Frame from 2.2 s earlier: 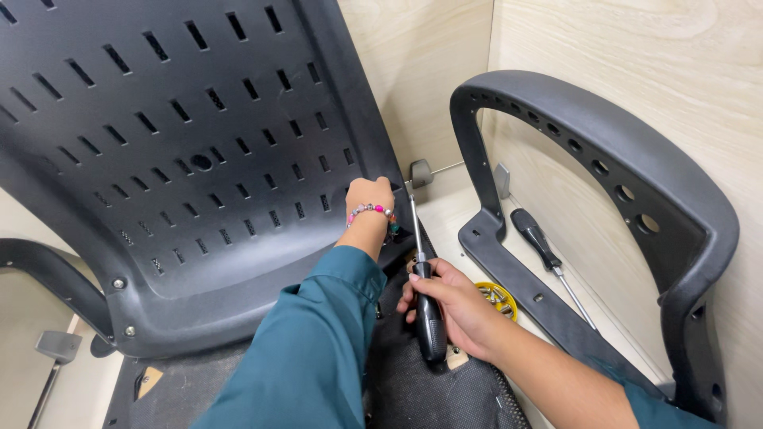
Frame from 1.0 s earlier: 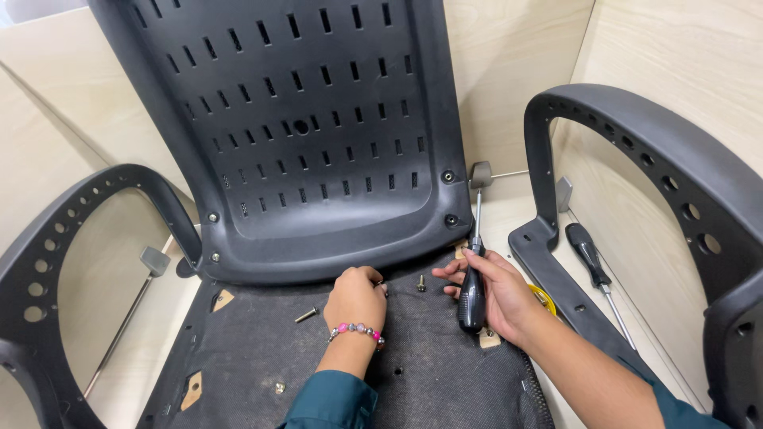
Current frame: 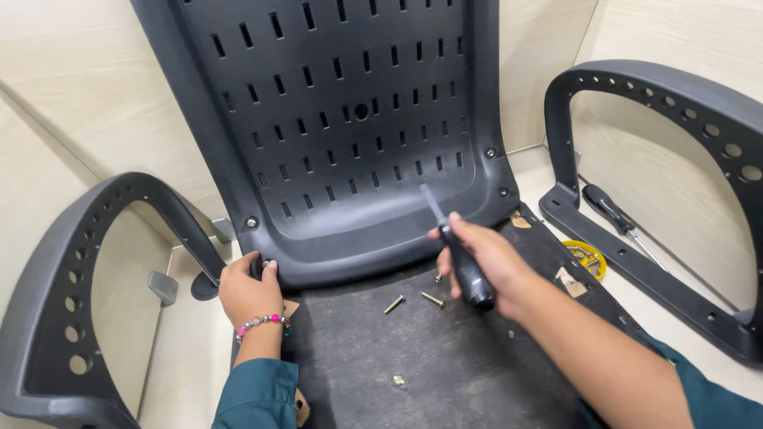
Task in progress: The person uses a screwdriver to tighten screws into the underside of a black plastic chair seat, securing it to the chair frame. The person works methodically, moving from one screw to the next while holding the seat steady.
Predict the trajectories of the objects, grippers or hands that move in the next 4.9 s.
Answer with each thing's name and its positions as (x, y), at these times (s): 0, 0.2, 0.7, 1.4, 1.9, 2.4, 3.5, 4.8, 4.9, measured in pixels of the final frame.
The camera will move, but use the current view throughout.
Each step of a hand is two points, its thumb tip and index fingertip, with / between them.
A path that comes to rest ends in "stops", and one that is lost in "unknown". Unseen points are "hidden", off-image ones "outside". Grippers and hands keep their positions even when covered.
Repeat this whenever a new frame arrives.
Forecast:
black-handled screwdriver: (455, 250) (354, 294) (280, 318) (266, 314) (269, 312) (267, 309) (242, 305) (241, 313) (238, 313)
metal screw: (269, 247) (269, 247) (269, 247) (269, 247) (277, 249) (281, 251) (287, 246) (284, 250) (281, 251)
left hand: (272, 264)/(254, 257) (266, 268)/(242, 268) (251, 259)/(245, 259) (261, 249)/(254, 255) (265, 247)/(258, 251) (266, 250)/(259, 255) (279, 248)/(288, 254) (271, 262)/(281, 259) (271, 261)/(279, 257)
right hand: (458, 216)/(434, 239) (350, 262)/(329, 290) (277, 302)/(265, 315) (258, 300)/(256, 312) (267, 298)/(251, 312) (259, 288)/(249, 302) (249, 290)/(228, 307) (250, 303)/(238, 324) (259, 298)/(229, 328)

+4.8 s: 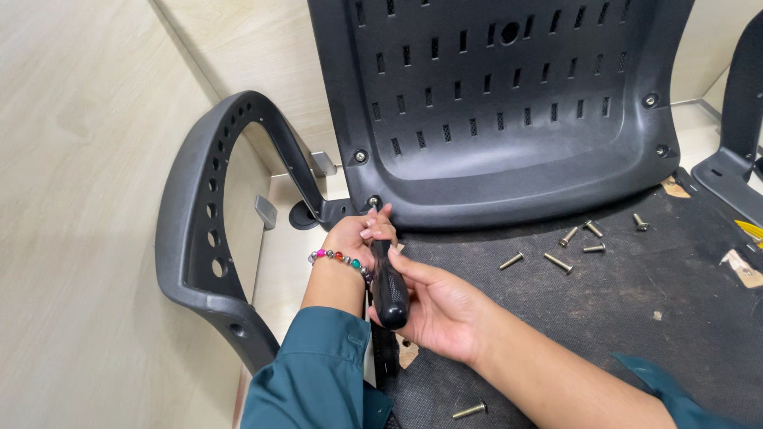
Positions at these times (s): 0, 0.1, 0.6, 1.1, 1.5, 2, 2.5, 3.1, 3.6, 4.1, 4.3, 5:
black-handled screwdriver: (383, 259) (387, 257) (391, 255) (397, 257) (398, 257) (405, 254) (398, 256) (402, 255) (410, 240) (427, 261) (457, 257) (457, 256)
left hand: (375, 212)/(387, 209) (375, 211)/(386, 207) (376, 210)/(378, 207) (379, 199)/(394, 206) (377, 205)/(400, 206) (374, 192)/(368, 191) (377, 194)/(368, 196) (383, 189)/(369, 201) (381, 188)/(367, 201) (378, 194)/(369, 201) (377, 197)/(369, 202) (375, 197)/(365, 188)
right hand: (395, 247)/(377, 271) (409, 241)/(376, 273) (408, 252)/(386, 274) (393, 254)/(394, 278) (416, 251)/(392, 272) (401, 248)/(399, 272) (404, 255)/(396, 266) (412, 248)/(389, 258) (418, 213)/(387, 234) (429, 247)/(406, 247) (461, 238)/(429, 233) (461, 236)/(428, 235)

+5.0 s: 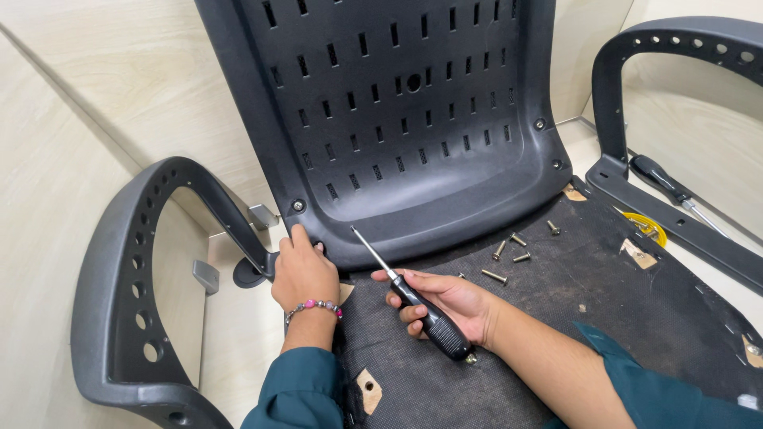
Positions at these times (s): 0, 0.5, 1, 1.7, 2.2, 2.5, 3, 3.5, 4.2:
left hand: (318, 247)/(306, 241) (317, 247)/(315, 245) (316, 244)/(307, 250) (320, 248)/(313, 250) (317, 248)/(308, 258) (316, 245)/(317, 243) (317, 243)/(309, 246) (317, 244)/(311, 247) (314, 244)/(306, 251)

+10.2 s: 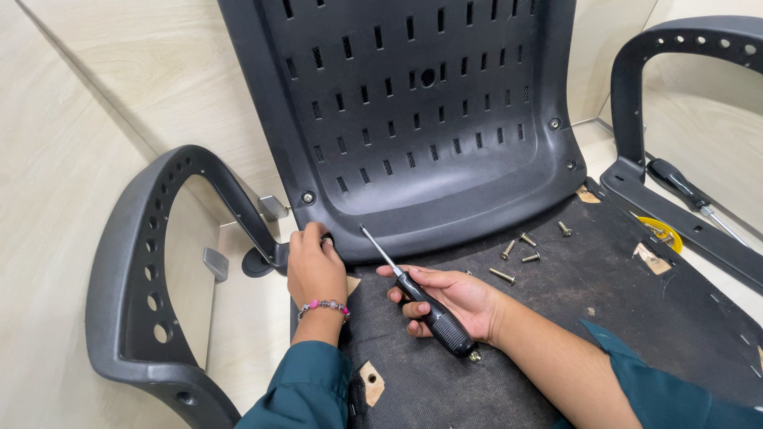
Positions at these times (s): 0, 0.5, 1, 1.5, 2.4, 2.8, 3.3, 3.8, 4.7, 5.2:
black-handled screwdriver: (414, 290) (414, 289) (414, 288) (415, 288) (414, 291) (414, 290) (413, 290) (412, 290) (407, 285) (423, 277)
left hand: (326, 238)/(321, 235) (324, 238)/(319, 249) (326, 238)/(322, 250) (329, 239)/(323, 247) (323, 238)/(319, 247) (329, 238)/(324, 242) (328, 239)/(323, 241) (326, 238)/(319, 253) (334, 241)/(325, 243) (327, 236)/(324, 249)
right hand: (412, 268)/(381, 272) (413, 269)/(382, 272) (413, 267)/(381, 273) (414, 268)/(382, 272) (413, 268)/(382, 273) (413, 268)/(381, 272) (413, 268)/(383, 269) (413, 268)/(393, 271) (396, 290)/(378, 276) (410, 292)/(396, 269)

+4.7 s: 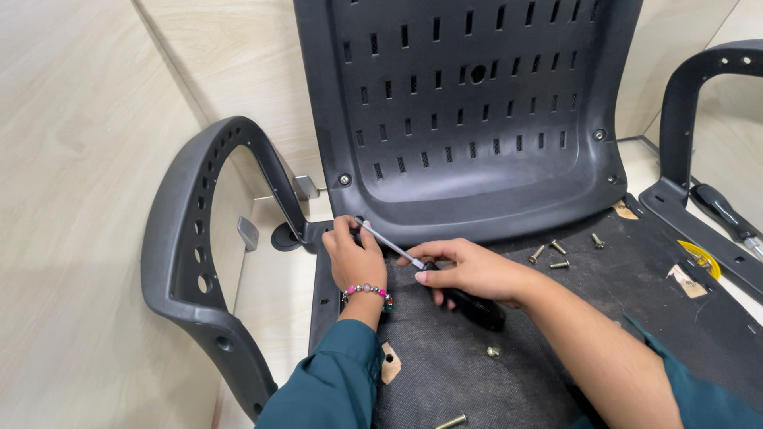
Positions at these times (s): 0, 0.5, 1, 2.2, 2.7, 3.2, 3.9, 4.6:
black-handled screwdriver: (434, 274) (452, 269) (435, 268) stops
left hand: (365, 225)/(355, 226) (359, 219)/(353, 232) (352, 223)/(343, 225) (345, 224)/(348, 225) (336, 232)/(342, 226) (334, 227)/(332, 230) (341, 228)/(335, 227) (350, 220)/(339, 225)
right hand: (423, 278)/(405, 263) (435, 283)/(424, 259) (364, 217)/(366, 207) (353, 219)/(360, 211) (369, 204)/(356, 206) (363, 214)/(354, 213) (378, 205)/(351, 208) (383, 220)/(379, 208)

